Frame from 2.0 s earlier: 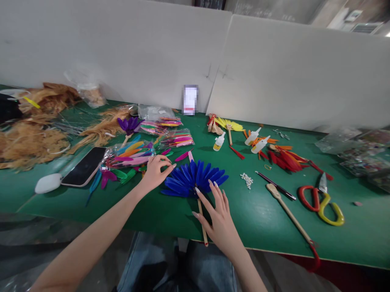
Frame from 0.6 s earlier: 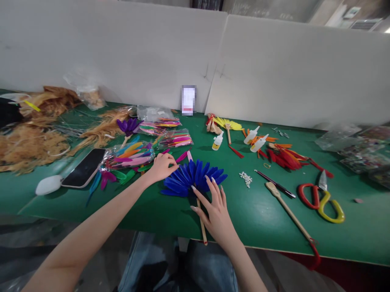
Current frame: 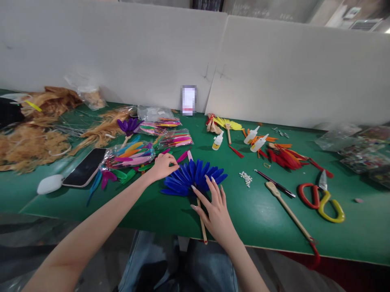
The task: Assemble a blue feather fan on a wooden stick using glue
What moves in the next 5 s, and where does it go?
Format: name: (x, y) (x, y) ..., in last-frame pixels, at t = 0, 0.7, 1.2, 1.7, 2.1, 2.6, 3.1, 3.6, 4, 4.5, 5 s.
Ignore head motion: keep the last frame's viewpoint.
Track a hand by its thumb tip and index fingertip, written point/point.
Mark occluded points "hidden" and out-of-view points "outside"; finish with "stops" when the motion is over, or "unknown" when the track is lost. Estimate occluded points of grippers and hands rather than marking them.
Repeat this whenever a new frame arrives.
left hand: (179, 166)/(177, 170) (180, 165)/(178, 169) (181, 163)/(178, 168) (176, 166)/(171, 170) (175, 166)/(171, 171) (175, 166)/(171, 170) (174, 166)/(171, 170) (175, 167)/(173, 170) (180, 169)/(177, 171) (184, 167)/(180, 170) (193, 166)/(188, 170)

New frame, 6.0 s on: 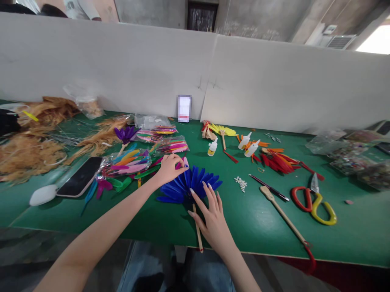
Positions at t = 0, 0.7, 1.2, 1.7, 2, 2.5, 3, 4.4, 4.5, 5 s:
left hand: (187, 169)/(183, 169) (178, 173)/(171, 173) (178, 178)/(177, 176) (171, 176)/(170, 174) (172, 176)/(173, 174) (173, 176)/(174, 167) stops

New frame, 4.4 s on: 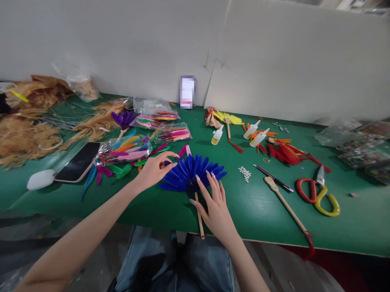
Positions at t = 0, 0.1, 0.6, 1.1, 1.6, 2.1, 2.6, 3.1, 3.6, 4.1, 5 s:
left hand: (176, 164)/(178, 158) (176, 164)/(178, 158) (176, 162)/(176, 156) (176, 163)/(177, 158) (178, 163)/(180, 158) (181, 162)/(183, 157) (181, 161)/(183, 157) (185, 168)/(184, 161) (174, 179)/(174, 174) (169, 188)/(171, 184) (167, 190)/(172, 186)

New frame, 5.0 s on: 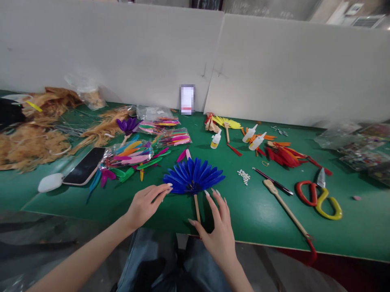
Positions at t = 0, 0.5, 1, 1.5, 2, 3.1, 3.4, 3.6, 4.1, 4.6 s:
left hand: (167, 192)/(172, 188) (165, 191)/(170, 187) (167, 182)/(172, 177) (170, 178)/(174, 175) (171, 175)/(174, 172) (177, 167)/(180, 166) (180, 166)/(183, 164) (181, 165)/(184, 163) (181, 166)/(183, 165) (180, 166)/(181, 164)

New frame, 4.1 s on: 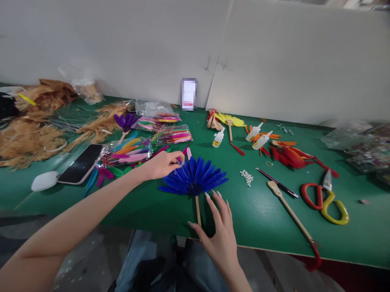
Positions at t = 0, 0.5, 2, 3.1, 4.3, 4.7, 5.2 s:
single blue feather: (183, 171) (182, 172) (184, 172) (174, 169) (178, 168) (167, 201) (187, 216)
left hand: (182, 166)/(184, 165) (180, 167)/(181, 164) (182, 167)/(181, 161) (176, 172)/(179, 159) (183, 175)/(181, 172) (174, 197)/(177, 193) (183, 229)/(192, 225)
right hand: (196, 221)/(207, 198) (196, 221)/(207, 198) (205, 220)/(216, 197) (182, 179)/(183, 183) (184, 177)/(183, 182) (214, 197)/(208, 187) (200, 229)/(195, 212)

